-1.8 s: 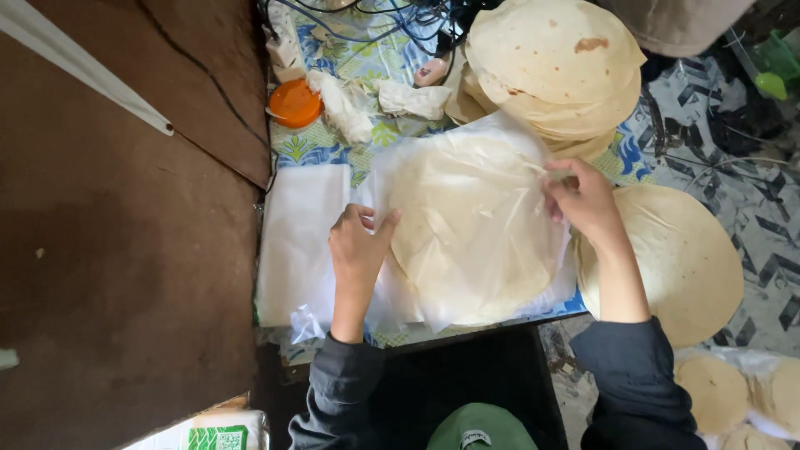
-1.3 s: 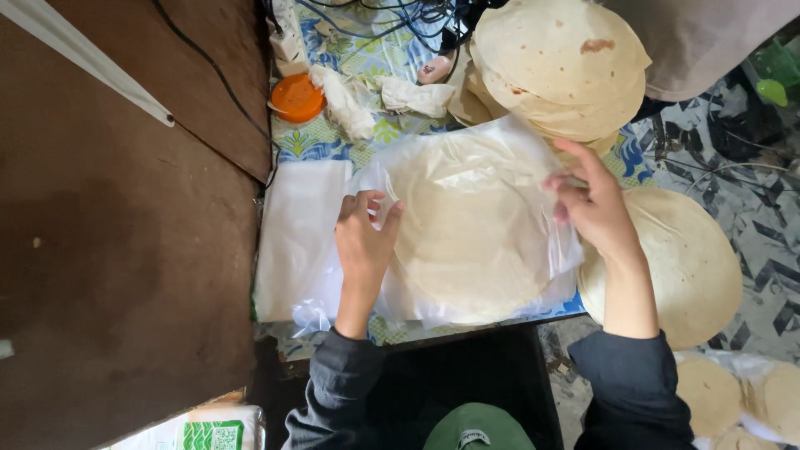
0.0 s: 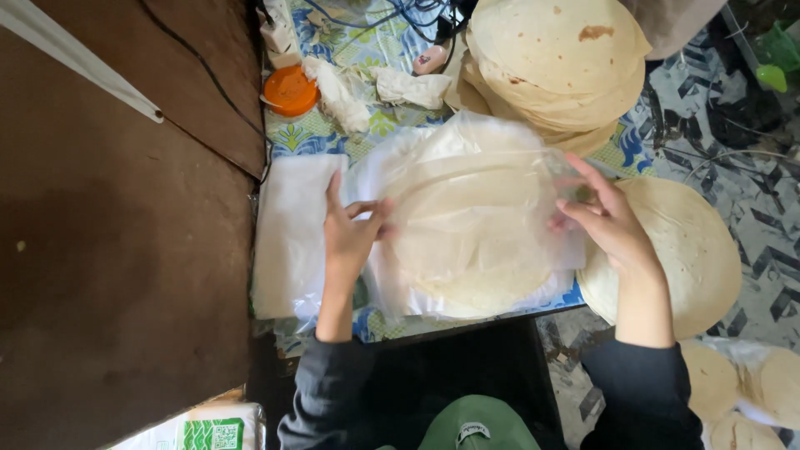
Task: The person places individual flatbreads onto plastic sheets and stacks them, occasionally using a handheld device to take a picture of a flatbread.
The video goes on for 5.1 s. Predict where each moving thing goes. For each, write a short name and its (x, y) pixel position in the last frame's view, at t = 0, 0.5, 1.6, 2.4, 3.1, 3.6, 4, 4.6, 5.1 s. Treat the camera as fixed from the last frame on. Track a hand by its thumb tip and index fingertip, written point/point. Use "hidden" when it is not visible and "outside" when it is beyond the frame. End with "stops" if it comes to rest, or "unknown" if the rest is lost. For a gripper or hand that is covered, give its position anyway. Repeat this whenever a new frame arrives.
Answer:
translucent plastic sheet: (478, 215) (469, 217) (467, 191) (464, 215) stops
translucent plastic sheet: (299, 235) (299, 235) (299, 235) (299, 235) (293, 243) (270, 249) stops
left hand: (391, 203)/(338, 174) (393, 251)/(362, 212) (384, 255)/(367, 220) (396, 259)/(380, 244) (361, 224)/(341, 201) (304, 219)/(292, 201) (405, 257)/(407, 232) (462, 271)/(461, 247) (463, 273)/(462, 245)
right hand: (563, 209)/(562, 160) (565, 252)/(564, 202) (562, 230)/(567, 178) (550, 225)/(552, 190) (552, 210)/(569, 179) (578, 234)/(600, 203) (578, 240)/(591, 227) (581, 233)/(589, 231) (581, 233)/(584, 227)

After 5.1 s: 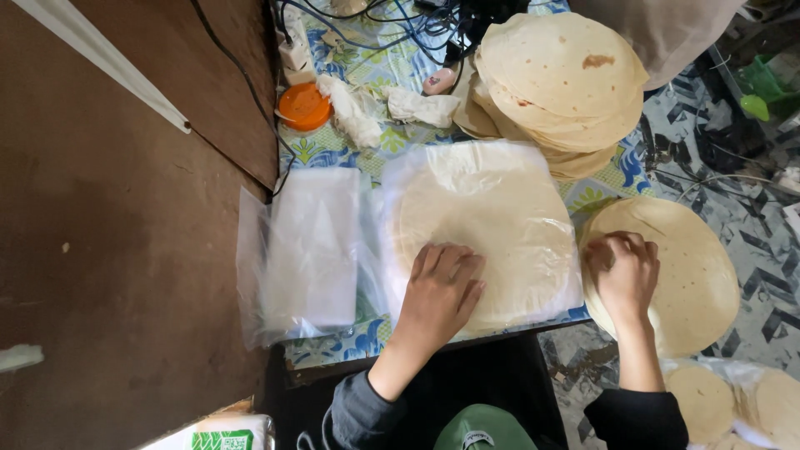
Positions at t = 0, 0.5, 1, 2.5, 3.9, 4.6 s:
round pale flatbread: (661, 276) (662, 274) (673, 272) (668, 271) (630, 343) (492, 241)
left hand: (481, 287)/(481, 259) (481, 286)/(482, 260) (481, 287)/(481, 261) (491, 290)/(483, 262) (456, 323)/(458, 296) (427, 226)/(415, 231)
right hand: (592, 251)/(595, 245) (608, 243)/(615, 241) (714, 219)/(708, 224) (684, 319)/(677, 307) unknown

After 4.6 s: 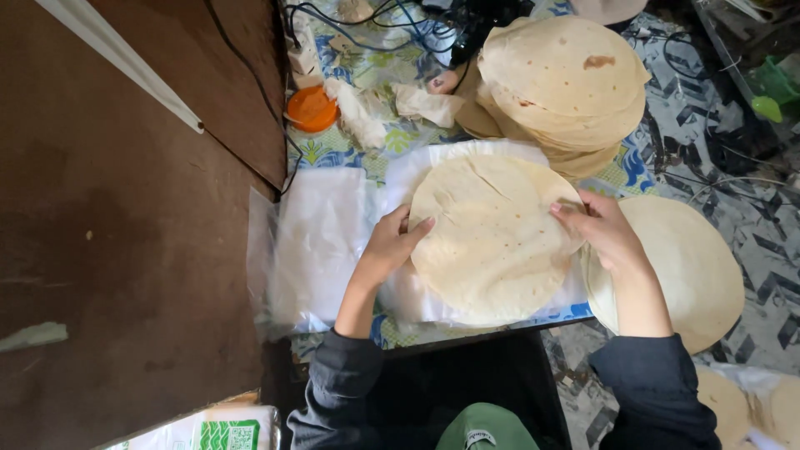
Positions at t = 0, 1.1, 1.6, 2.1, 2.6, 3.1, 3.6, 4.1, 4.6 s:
round pale flatbread: (495, 234) (502, 221) (496, 219) (497, 218) (498, 219) (499, 220) (506, 222) stops
left hand: (432, 222)/(420, 227) (424, 216)/(422, 210) (428, 215)/(418, 206) (433, 221)/(423, 209) (431, 218)/(423, 203) (434, 219)/(425, 205) (430, 221)/(425, 197) (429, 221)/(419, 180) (432, 224)/(416, 180)
right hand: (553, 212)/(548, 199) (552, 214)/(555, 189) (544, 214)/(551, 184) (548, 214)/(555, 184) (554, 220)/(560, 188) (552, 218)/(559, 187) (560, 223)/(570, 176) (566, 224)/(580, 175) (574, 216)/(578, 179)

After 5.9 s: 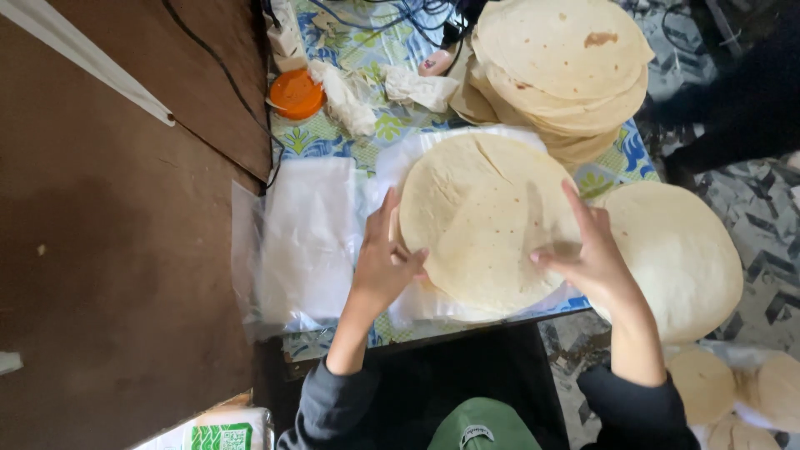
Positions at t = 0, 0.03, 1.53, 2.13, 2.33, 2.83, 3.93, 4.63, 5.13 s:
translucent plastic sheet: (284, 255) (284, 255) (488, 169) (489, 221) (483, 220) stops
left hand: (422, 252)/(386, 187) (417, 254)/(387, 195) (423, 187)/(427, 185) (420, 250)/(360, 194) (410, 263)/(360, 206) (402, 245)/(363, 197) (449, 209)/(389, 165) (520, 273)/(504, 217) (521, 273)/(503, 215)
right hand: (541, 261)/(576, 175) (538, 263)/(573, 180) (577, 180)/(560, 167) (575, 223)/(591, 180) (570, 243)/(570, 207) (553, 260)/(560, 208) (551, 198)/(580, 173) (593, 228)/(610, 220) (604, 226)/(610, 222)

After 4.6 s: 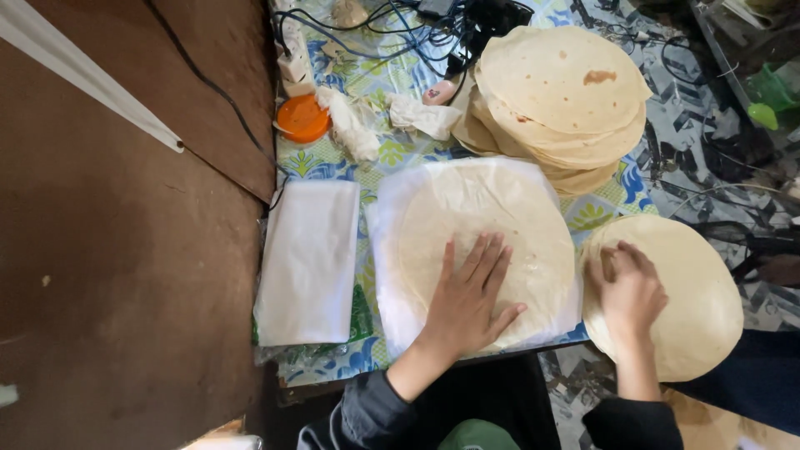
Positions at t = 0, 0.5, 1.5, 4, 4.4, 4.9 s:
round pale flatbread: (664, 297) (667, 293) (682, 295) (646, 403) (493, 248) (491, 238)
left hand: (522, 306)/(507, 248) (524, 306)/(506, 247) (523, 306)/(505, 247) (496, 345)/(493, 292) (419, 230)/(415, 233) (410, 219)/(405, 210)
right hand: (596, 259)/(612, 251) (607, 257)/(613, 252) (718, 262)/(718, 256) (761, 258)/(734, 244) (562, 215)/(553, 217) (556, 208)/(549, 199)

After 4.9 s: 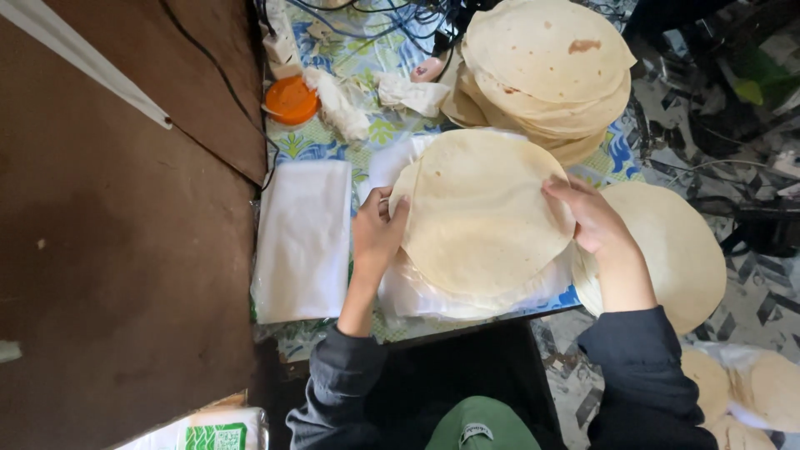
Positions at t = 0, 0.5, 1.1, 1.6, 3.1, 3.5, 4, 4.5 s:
translucent plastic sheet: (302, 240) (302, 240) (302, 240) (313, 240) (347, 232) (352, 228) (462, 219) (451, 172)
left hand: (405, 198)/(399, 189) (412, 208)/(378, 184) (367, 238)/(351, 217) (349, 255)/(331, 241) (326, 254)/(312, 244) (347, 266)/(341, 250) (363, 241)/(348, 223) (385, 234)/(373, 210)
right hand: (549, 184)/(542, 176) (531, 235)/(574, 151) (453, 255)/(451, 205) (451, 257)/(450, 208) (380, 234)/(365, 208) (397, 238)/(374, 221) (535, 206)/(539, 179) (513, 177)/(495, 142)

